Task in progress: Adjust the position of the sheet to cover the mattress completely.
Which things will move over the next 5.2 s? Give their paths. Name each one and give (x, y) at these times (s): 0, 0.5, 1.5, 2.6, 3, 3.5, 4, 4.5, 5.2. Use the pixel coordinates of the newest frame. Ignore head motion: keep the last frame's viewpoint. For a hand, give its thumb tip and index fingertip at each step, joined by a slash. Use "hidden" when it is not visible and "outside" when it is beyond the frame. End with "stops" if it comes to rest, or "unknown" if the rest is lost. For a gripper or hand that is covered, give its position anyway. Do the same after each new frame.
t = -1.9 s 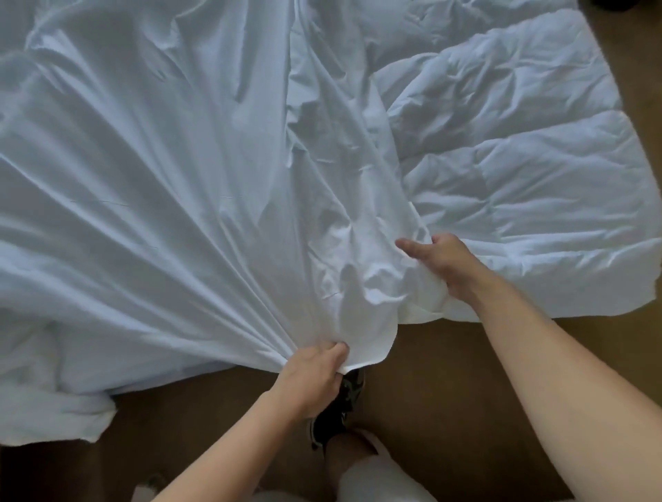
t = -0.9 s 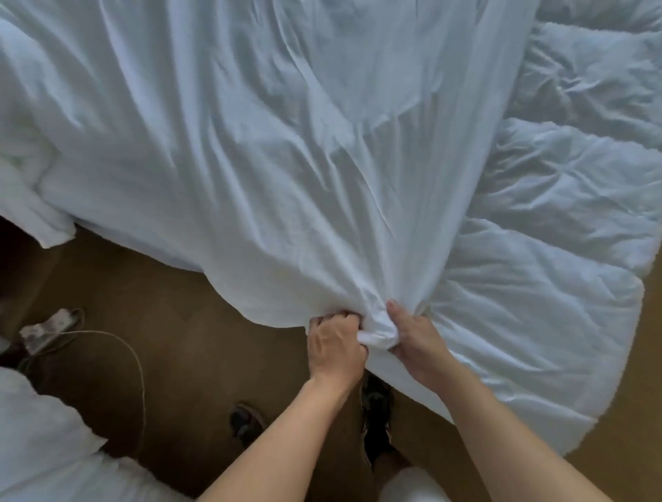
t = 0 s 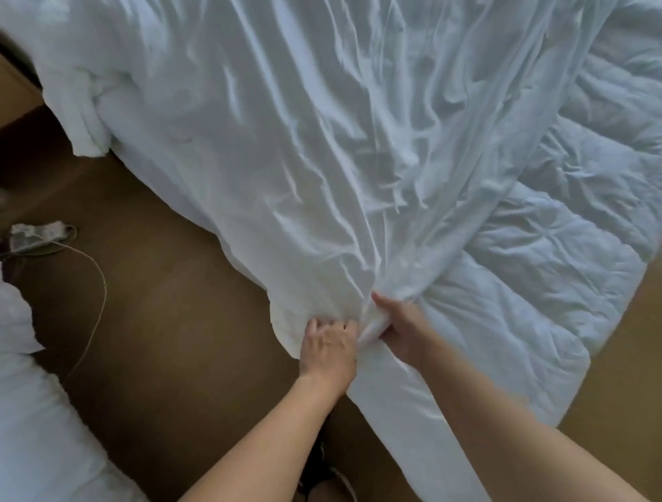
white sheet (duvet cover): (341, 135) (379, 143) (455, 128) (359, 142) (356, 140) (349, 142) (342, 153) (340, 161) (336, 173)
left hand: (348, 347)/(351, 328) (411, 383)/(407, 360) (431, 317)/(428, 285) (288, 239)/(289, 238) (327, 244)/(312, 249) (261, 221)/(269, 228) (255, 265)/(258, 273) (258, 308)/(275, 313) (331, 374)/(340, 379)
right hand: (371, 294)/(365, 294) (460, 295)/(458, 298) (533, 260)/(521, 249) (339, 252)/(338, 244) (330, 196)/(341, 208) (328, 170)/(356, 191) (322, 190)/(336, 182) (323, 216)/(325, 214) (294, 208)/(322, 226)

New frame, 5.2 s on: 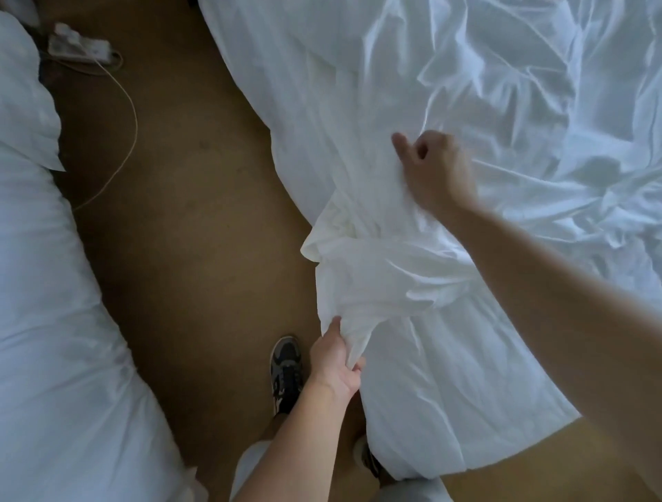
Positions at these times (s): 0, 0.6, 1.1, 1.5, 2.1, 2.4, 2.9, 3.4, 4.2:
white sheet (duvet cover): (465, 114) (461, 176) (462, 200) (468, 223) (499, 178) (506, 157) (484, 168) (470, 172) (494, 151)
left hand: (345, 318)/(353, 327) (349, 312)/(351, 310) (368, 375)/(368, 365) (386, 387)/(385, 383) (439, 225)/(409, 233) (396, 131)/(384, 150) (419, 51)/(382, 61) (406, 260)/(383, 243) (401, 183)/(395, 186)
right hand: (398, 135)/(418, 169) (358, 348)/(374, 363) (334, 304)/(332, 304) (341, 325)/(335, 326) (350, 351)/(338, 348) (360, 360)/(346, 354) (338, 420)/(341, 433) (359, 298)/(371, 306) (323, 255)/(354, 237)

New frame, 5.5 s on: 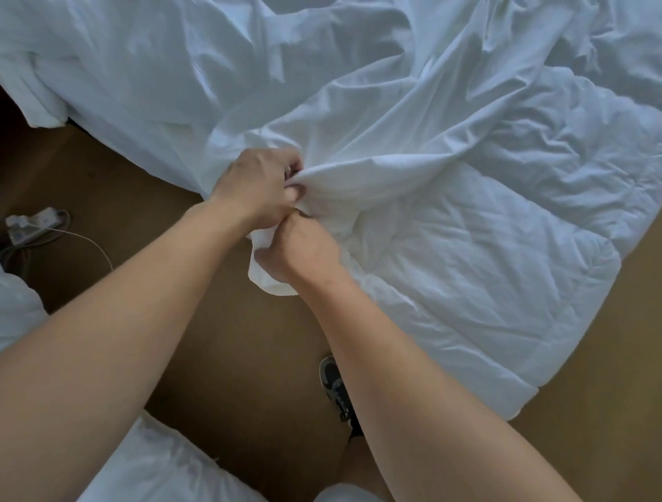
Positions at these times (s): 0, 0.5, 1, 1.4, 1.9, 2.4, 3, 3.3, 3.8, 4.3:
white sheet (duvet cover): (331, 93) (310, 95) (303, 105) (294, 104) (301, 106) (261, 91) (259, 64) (267, 79) (268, 79) (293, 66)
left hand: (303, 187)/(299, 178) (269, 157)/(269, 158) (275, 161)/(269, 163) (271, 144)/(261, 148) (269, 258)/(258, 241) (192, 282)/(202, 278) (256, 171)/(229, 161) (211, 192)/(221, 185) (227, 187)/(251, 187) (283, 82)/(268, 103)
right hand: (260, 239)/(278, 213) (274, 256)/(306, 245) (263, 208)/(284, 203) (234, 238)/(234, 231) (256, 221)/(256, 202) (241, 171)/(286, 142) (235, 139)/(240, 135) (221, 161)/(248, 174) (205, 137)/(216, 151) (210, 202)/(228, 199)

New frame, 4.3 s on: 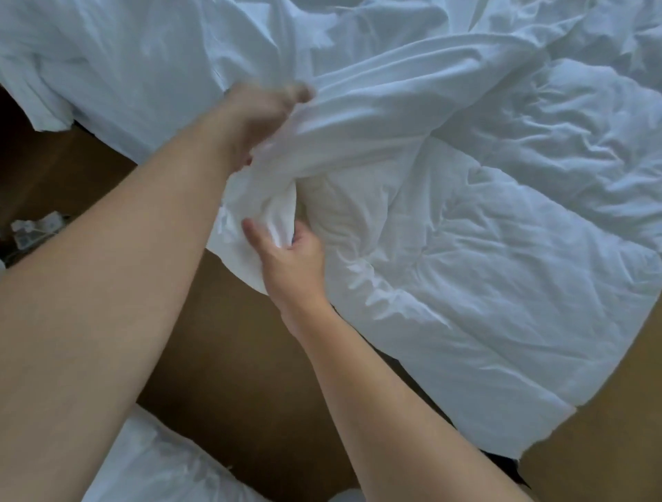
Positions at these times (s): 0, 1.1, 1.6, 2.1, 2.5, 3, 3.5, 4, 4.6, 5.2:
white sheet (duvet cover): (331, 72) (326, 90) (368, 94) (362, 113) (378, 122) (383, 139) (365, 98) (368, 82) (332, 65) (309, 65)
white quilted duvet: (496, 238) (496, 238) (496, 238) (496, 238) (496, 238) (496, 238) (496, 238) (496, 238) (502, 231) (459, 222)
left hand: (319, 90)/(298, 111) (299, 104)/(285, 119) (407, 150)/(355, 170) (283, 69)/(264, 77) (330, 110)/(307, 70) (410, 341)/(388, 355) (327, 320)/(321, 313) (354, 285)/(314, 297) (287, 244)/(290, 241) (309, 195)/(277, 214)
right hand: (240, 222)/(256, 216) (357, 195)/(338, 199) (374, 284)/(370, 292) (378, 292)/(372, 334) (387, 341)/(377, 340) (422, 332)/(397, 329) (407, 275)/(399, 242) (388, 201)/(409, 196) (345, 221)/(333, 197) (329, 173)/(292, 118)

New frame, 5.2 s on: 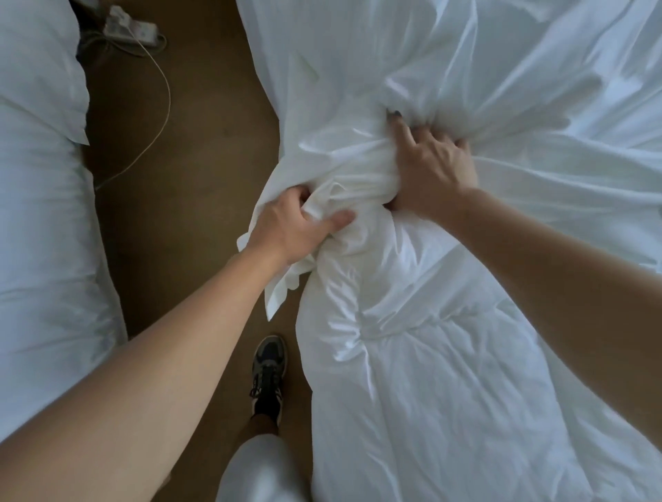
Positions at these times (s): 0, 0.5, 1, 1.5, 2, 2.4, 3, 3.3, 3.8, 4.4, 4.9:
white sheet (duvet cover): (455, 93) (466, 68) (494, 83) (462, 106) (459, 142) (453, 144) (456, 180) (444, 186) (474, 221) (594, 239) (642, 252)
white quilted duvet: (455, 352) (455, 334) (485, 350) (471, 353) (466, 371) (458, 365) (468, 367) (506, 319) (492, 387) outside outside
left hand: (356, 207)/(319, 195) (304, 240)/(297, 225) (315, 282)/(310, 276) (306, 295)/(310, 270) (330, 301)/(339, 313) (326, 335)/(336, 335) (316, 346)/(321, 339) (349, 381)/(356, 384) (333, 419)/(334, 424) (443, 469)/(445, 475) (584, 493)/(591, 483)
right hand: (390, 197)/(400, 124) (391, 176)/(402, 137) (373, 205)/(377, 123) (393, 160)/(400, 149) (376, 267)/(438, 255) (397, 215)/(400, 228) (378, 294)/(375, 311) (350, 288)/(329, 283) (521, 250)/(494, 250) (619, 313)/(586, 312) outside/(645, 422)

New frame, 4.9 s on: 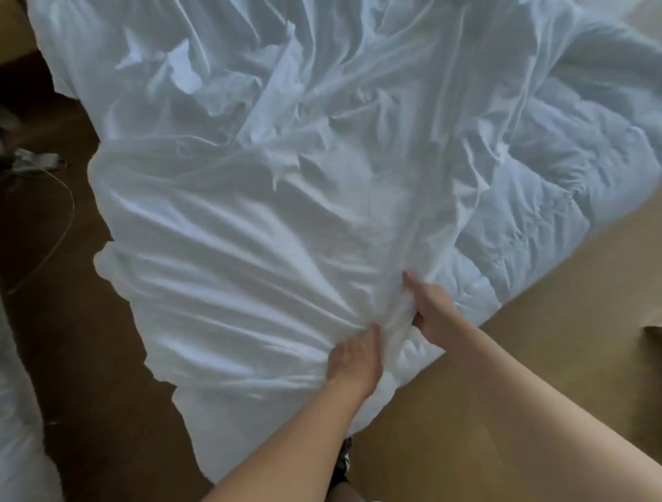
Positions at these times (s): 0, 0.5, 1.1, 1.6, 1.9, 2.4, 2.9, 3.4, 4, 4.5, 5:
white sheet (duvet cover): (310, 166) (323, 200) (406, 108) (430, 67) (438, 29) (447, 12) outside outside outside outside outside
white quilted duvet: (507, 238) (507, 238) (507, 238) (607, 112) (613, 70) outside outside outside stops
left hand: (366, 350)/(374, 343) (446, 337)/(429, 302) (517, 227)/(482, 201) (518, 126)/(511, 114) (518, 124)/(510, 114) (569, 14)/(544, 1) outside outside outside outside outside
right hand: (401, 272)/(399, 285) (475, 259)/(471, 270) (534, 124)/(537, 140) (539, 86)/(534, 83) (554, 17)/(534, 34) (549, 4)/(537, 12) outside outside/(596, 12) (644, 28)/(635, 49) (608, 2)/outside outside

